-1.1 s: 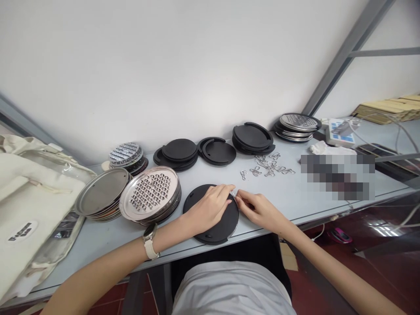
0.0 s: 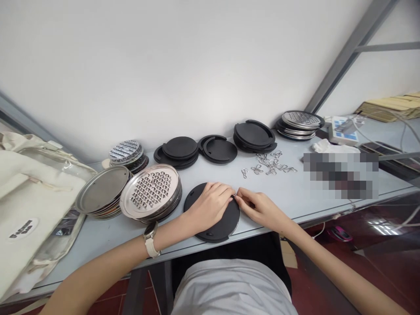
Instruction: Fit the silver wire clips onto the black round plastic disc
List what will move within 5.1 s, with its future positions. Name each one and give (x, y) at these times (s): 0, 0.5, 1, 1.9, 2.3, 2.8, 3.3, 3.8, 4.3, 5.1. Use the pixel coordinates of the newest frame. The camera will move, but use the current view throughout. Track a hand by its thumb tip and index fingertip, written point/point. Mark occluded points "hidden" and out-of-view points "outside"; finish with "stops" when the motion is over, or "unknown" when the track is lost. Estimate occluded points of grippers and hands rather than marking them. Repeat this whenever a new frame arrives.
left hand: (231, 199)/(236, 197) (231, 199)/(240, 192) (230, 198)/(236, 187) (230, 197)/(237, 190) (230, 198)/(238, 190) (229, 198)/(238, 191) (229, 197)/(235, 188) (228, 197)/(237, 190) stops
right hand: (237, 198)/(245, 207) (238, 197)/(237, 204) (235, 193)/(234, 201) (236, 198)/(240, 206) stops

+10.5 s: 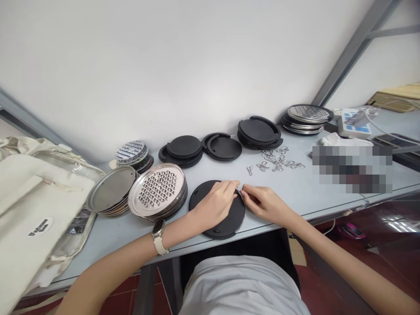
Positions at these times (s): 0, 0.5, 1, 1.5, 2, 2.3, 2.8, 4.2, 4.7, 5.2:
right hand: (243, 194)/(248, 202) (243, 195)/(249, 203) (244, 196)/(252, 203) (242, 194)/(244, 202) (242, 196)/(250, 205) (243, 197)/(251, 205) (245, 195)/(248, 202) (239, 188)/(242, 201) (238, 188)/(239, 198) (238, 189)/(238, 198)

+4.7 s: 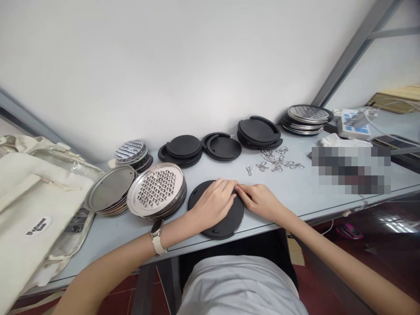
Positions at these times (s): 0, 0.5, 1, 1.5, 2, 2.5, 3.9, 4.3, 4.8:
right hand: (237, 188)/(238, 198) (237, 189)/(237, 198) (239, 193)/(241, 202) (242, 190)/(250, 201) (240, 187)/(243, 197) (239, 192)/(243, 203) (239, 195)/(245, 204) (238, 194)/(245, 203) (238, 193)/(241, 202)

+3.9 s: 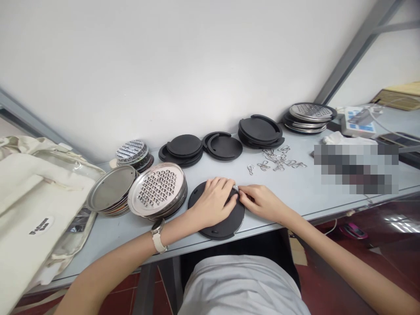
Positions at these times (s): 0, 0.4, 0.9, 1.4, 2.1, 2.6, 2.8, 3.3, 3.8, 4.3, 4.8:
left hand: (236, 196)/(236, 191) (236, 195)/(238, 191) (236, 195)/(240, 187) (234, 196)/(247, 185) (235, 195)/(245, 186) (235, 195)/(242, 185) (235, 195)/(242, 187) (235, 195)/(242, 189) (235, 196)/(240, 191) (235, 196)/(240, 192) (234, 196)/(239, 188)

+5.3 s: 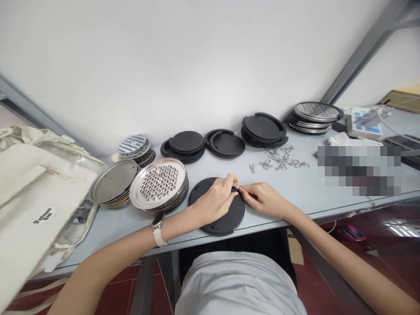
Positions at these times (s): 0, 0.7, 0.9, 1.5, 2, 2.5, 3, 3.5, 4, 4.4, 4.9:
right hand: (240, 191)/(248, 204) (241, 192)/(252, 203) (245, 188)/(261, 197) (245, 185)/(249, 193) (240, 190)/(250, 200) (237, 188)/(247, 197) (238, 189)/(248, 197) (240, 189)/(249, 199) (238, 190)/(246, 198) stops

